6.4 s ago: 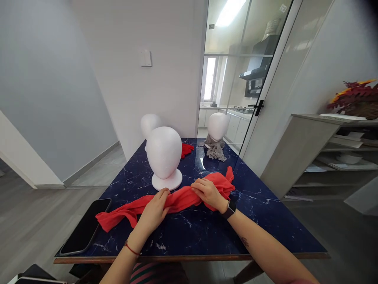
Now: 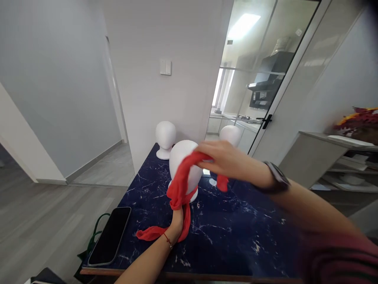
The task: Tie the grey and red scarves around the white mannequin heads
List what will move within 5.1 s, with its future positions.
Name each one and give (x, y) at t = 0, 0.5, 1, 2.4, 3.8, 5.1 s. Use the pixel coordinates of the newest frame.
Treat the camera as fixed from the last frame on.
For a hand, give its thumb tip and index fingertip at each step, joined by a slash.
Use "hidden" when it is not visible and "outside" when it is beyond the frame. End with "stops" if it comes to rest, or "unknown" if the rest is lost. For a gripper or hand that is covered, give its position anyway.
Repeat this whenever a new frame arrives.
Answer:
coral red scarf: (179, 185) (171, 188) (176, 193) (184, 206) (185, 204) (193, 198)
left hand: (180, 193)/(181, 188) (186, 195)/(183, 191) (182, 194)/(184, 193) (185, 206)/(186, 211) (186, 208)/(183, 208) (195, 202)/(197, 202)
right hand: (197, 162)/(195, 162) (175, 123)/(173, 132) (202, 161)/(204, 164) (180, 220)/(181, 207) (193, 197)/(189, 200) (199, 193)/(198, 192)

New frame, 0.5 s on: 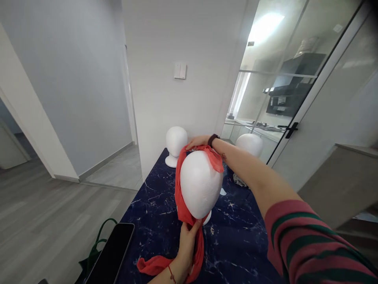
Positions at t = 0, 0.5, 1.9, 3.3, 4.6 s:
coral red scarf: (182, 207) (187, 212) (198, 235) (198, 229) (208, 225)
left hand: (199, 218)/(195, 210) (195, 216)/(196, 212) (199, 235)/(200, 243) (200, 237)/(195, 233) (212, 233)/(214, 232)
right hand: (189, 130)/(186, 140) (218, 175)/(221, 179) (193, 254)/(194, 234) (209, 223)/(203, 225) (215, 217)/(214, 215)

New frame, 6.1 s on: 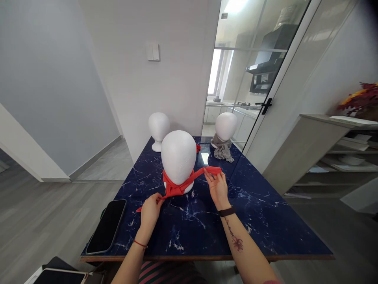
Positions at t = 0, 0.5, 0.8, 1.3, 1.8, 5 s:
coral red scarf: (177, 189) (182, 188) (183, 192) (183, 197) (184, 189) (252, 175)
white mannequin head: (178, 158) (178, 158) (178, 158) (178, 158) (178, 158) (257, 145)
left hand: (162, 199)/(163, 202) (179, 195)/(176, 205) (179, 192)/(179, 204) (181, 194)/(181, 196) (187, 193)/(186, 195) (212, 185)/(213, 176)
right hand: (217, 171)/(218, 172) (208, 184)/(205, 185) (180, 235)/(179, 238) (192, 192)/(191, 194) (190, 192)/(188, 196) (257, 164)/(252, 166)

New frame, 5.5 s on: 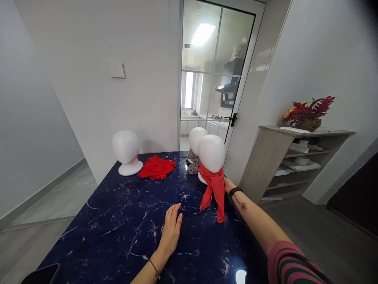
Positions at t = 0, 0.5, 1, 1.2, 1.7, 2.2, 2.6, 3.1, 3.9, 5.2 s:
white mannequin head: (126, 151) (126, 151) (126, 151) (126, 151) (126, 151) (126, 151) (126, 151) (126, 151) hidden (128, 187)
bright red scarf: (157, 168) (157, 168) (157, 168) (157, 168) (157, 168) (157, 168) (157, 168) (157, 168) (156, 170) (186, 188)
left hand: (180, 214)/(182, 204) (180, 214)/(181, 205) (179, 212)/(180, 206) (175, 213)/(178, 209) (168, 214)/(171, 210) (162, 213)/(162, 213) (161, 214)/(161, 213) (146, 202)/(148, 200) unknown
right hand: (219, 172)/(214, 175) (225, 169)/(222, 174) (218, 194)/(217, 194) (176, 211)/(172, 211) (168, 207)/(165, 210) (167, 208)/(164, 212) (169, 207)/(164, 210) (167, 202)/(166, 198) (158, 178)/(157, 175) (186, 201)/(189, 199)

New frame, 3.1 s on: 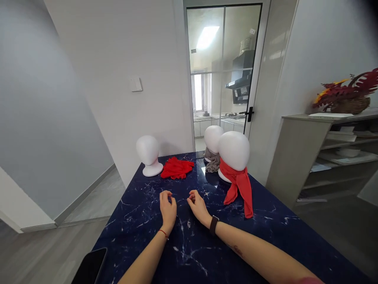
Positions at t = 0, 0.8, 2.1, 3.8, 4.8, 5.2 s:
white mannequin head: (148, 153) hidden (155, 182) (166, 185) stops
bright red scarf: (177, 168) (175, 170) (207, 185) (207, 206) (177, 193) (198, 213)
right hand: (189, 198)/(189, 195) (178, 177)/(177, 174) (208, 197)/(211, 195) (191, 271)/outside (219, 192)/(212, 188) (254, 205)/(251, 208)

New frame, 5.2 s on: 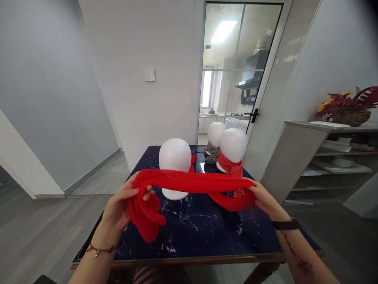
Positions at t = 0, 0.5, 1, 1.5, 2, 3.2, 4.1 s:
bright red scarf: (198, 183) (174, 221) (200, 193) (192, 170) (194, 142) (194, 183) (192, 187)
left hand: (140, 191)/(144, 175) (161, 197)/(170, 173) (161, 205)/(167, 206) (130, 184)/(132, 187) (143, 151)/(143, 145) (153, 196)/(153, 196) (163, 197)/(161, 192)
right hand: (242, 185)/(239, 188) (177, 239)/(163, 216) (229, 182)/(216, 179) (227, 163)/(224, 163) (193, 130)/(191, 128) (189, 175)/(189, 177) (187, 180)/(187, 183)

